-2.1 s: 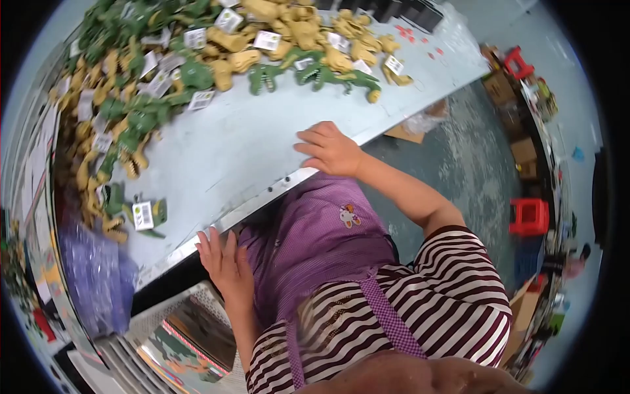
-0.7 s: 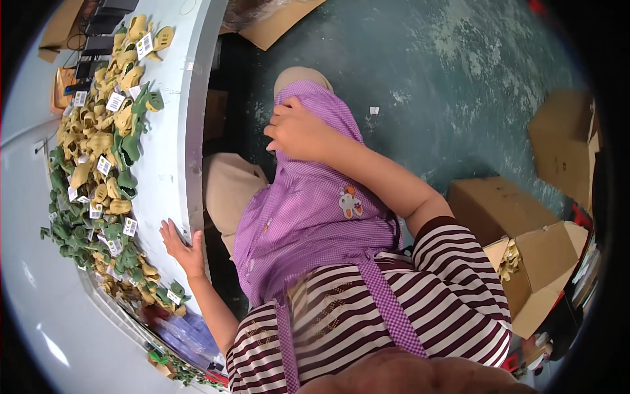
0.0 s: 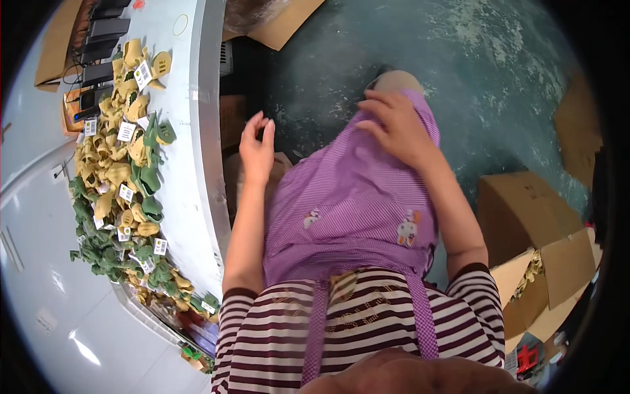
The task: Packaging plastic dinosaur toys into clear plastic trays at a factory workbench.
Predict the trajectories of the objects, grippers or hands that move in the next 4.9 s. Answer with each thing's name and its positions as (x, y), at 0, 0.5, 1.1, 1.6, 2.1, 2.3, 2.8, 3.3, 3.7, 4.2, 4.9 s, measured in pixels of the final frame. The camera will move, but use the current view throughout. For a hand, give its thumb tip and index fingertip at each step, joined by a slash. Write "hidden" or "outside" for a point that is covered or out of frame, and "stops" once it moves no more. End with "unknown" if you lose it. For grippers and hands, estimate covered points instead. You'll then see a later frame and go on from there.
small open cardboard box with pink cloth: (232, 120) (232, 120) (214, 121) (225, 118) (247, 103) (262, 93) (281, 78) stops
blue tape dispenser with green roll: hidden hidden hidden hidden (250, 96) (279, 93) (317, 88) (308, 103) (310, 87) (297, 49) (153, 201)
left hand: (272, 126)/(262, 115) (242, 111)/(241, 121) (210, 132)/(204, 137) (232, 121)/(230, 124) (266, 106)/(265, 111) (301, 106)/(297, 104) (320, 99)/(307, 86) (326, 104)/(313, 89) (314, 100)/(297, 86) (305, 94)/(259, 35) (160, 237)/(125, 192)
right hand: (366, 127)/(367, 110) (409, 123)/(409, 110) (407, 128)/(411, 118) (386, 117)/(390, 107) (378, 116)/(382, 106) (383, 116)/(385, 107) (388, 116)/(391, 108) unknown

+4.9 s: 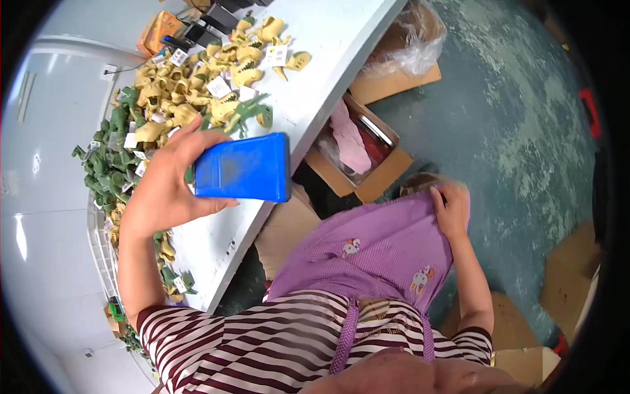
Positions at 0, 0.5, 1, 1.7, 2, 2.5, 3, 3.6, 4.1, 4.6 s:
blue tape dispenser with green roll: (239, 167) (252, 184) (248, 162) (244, 156) (244, 156) (244, 156) (244, 156) (229, 151) (236, 145) (236, 147)
left hand: (228, 202)/(226, 142) (243, 211)/(266, 181) (248, 177)/(270, 168) (233, 252)/(220, 228) (243, 255)/(230, 237) (251, 253)/(233, 234) (255, 256)/(237, 235) (257, 255)/(237, 234) (199, 307)/(180, 308) (221, 384)/(221, 389)
right hand: (433, 192)/(438, 195) (425, 191)/(432, 194) (423, 188)/(431, 191) (410, 183)/(419, 184) (408, 182)/(415, 179) (363, 194)/(367, 184) (303, 184)/(323, 136) (298, 154)/(305, 124) (303, 142)/(315, 106) (329, 150)/(337, 136)

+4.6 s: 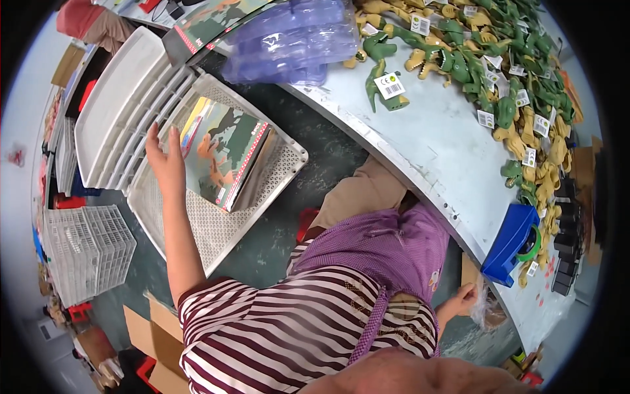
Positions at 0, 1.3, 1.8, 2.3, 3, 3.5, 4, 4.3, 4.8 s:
left hand: (173, 128)/(158, 121) (234, 156)/(227, 138) (234, 155)/(225, 138) (234, 156)/(226, 139) (236, 156)/(226, 136) (238, 169)/(228, 145) (246, 185)/(236, 165) (249, 186)/(241, 168) (249, 187)/(236, 171)
right hand: (471, 286)/(473, 286) (512, 270)/(503, 275) (505, 291)/(500, 292) (492, 289)/(488, 288) (493, 286)/(487, 282) (450, 252)/(446, 255) (284, 192)/(286, 190) (259, 179)/(262, 179) (253, 171)/(260, 183)

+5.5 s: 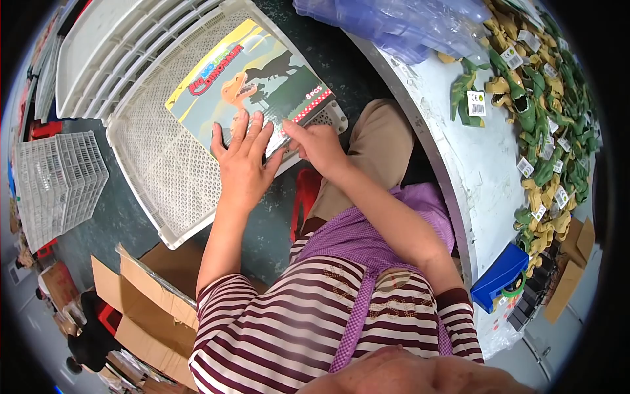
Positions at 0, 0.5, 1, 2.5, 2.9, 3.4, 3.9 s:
printed dinosaur toy box: (249, 95) (248, 95) (233, 72) (210, 50) stops
clear plastic blister tray: hidden hidden hidden (456, 17) (456, 17) (441, 12) (437, 7)
right hand: (285, 126)/(292, 148) (294, 136)/(294, 139) (454, 270)/(455, 247) (471, 241)/(480, 235) (459, 208)/(473, 201) (472, 55)/(479, 45) (465, 28)/(477, 23)

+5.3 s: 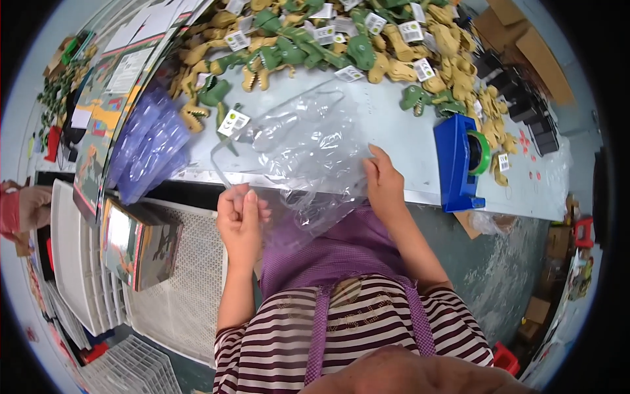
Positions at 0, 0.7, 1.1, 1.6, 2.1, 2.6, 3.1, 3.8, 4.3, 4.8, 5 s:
clear plastic blister tray: (295, 163) (311, 159) (308, 160) (304, 164) (310, 159) (317, 139) (409, 102) (372, 145) (357, 138) stops
clear plastic blister tray: (293, 167) (308, 163) (305, 164) (301, 168) (306, 165) (288, 171) (229, 172) (235, 183) (243, 188) (272, 212) (269, 212)
left hand: (249, 194)/(244, 187) (266, 196)/(259, 192) (268, 196)/(262, 190) (265, 194)/(257, 187) (281, 192)/(255, 175) (252, 197)/(254, 163) (200, 204)/(192, 191) (192, 226)/(192, 218) (194, 231)/(194, 223) (234, 249)/(231, 240) (228, 259)/(224, 250)
right hand: (368, 162)/(370, 151) (374, 164)/(374, 143) (373, 161)/(371, 145) (371, 165)/(369, 156) (376, 168)/(376, 162) (378, 161)/(378, 160) (431, 165)/(439, 151) (379, 207)/(386, 194) (380, 191)/(383, 178) (338, 200)/(344, 171) (327, 184)/(338, 157)

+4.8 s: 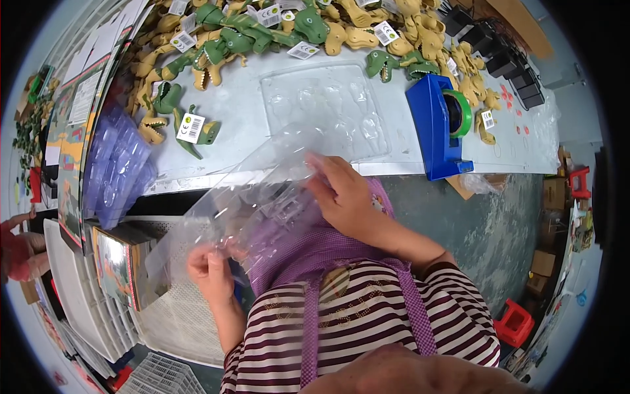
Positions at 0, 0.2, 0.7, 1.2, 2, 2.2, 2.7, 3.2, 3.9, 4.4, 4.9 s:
clear plastic blister tray: (241, 212) (237, 213) (215, 219) (220, 215) (216, 212) (222, 207) (234, 208) (236, 211) (227, 233) (230, 217) (205, 268)
left hand: (213, 255)/(210, 247) (208, 267)/(203, 259) (194, 276)/(189, 263) (212, 286)/(203, 274) (209, 273)/(196, 258) (221, 261)/(210, 247) (232, 256)/(221, 241) (209, 257)/(206, 248) (183, 253)/(189, 256) (157, 268)/(127, 265) (191, 264)/(149, 225)
right hand: (307, 186)/(307, 155) (292, 173)/(297, 142) (259, 165)/(251, 146) (250, 159)/(251, 146) (256, 154)/(254, 143) (264, 152)/(255, 138) (265, 149)/(255, 140) (266, 153)/(265, 150) (262, 180)/(267, 177) (262, 157)/(260, 152) (195, 222)/(176, 220)

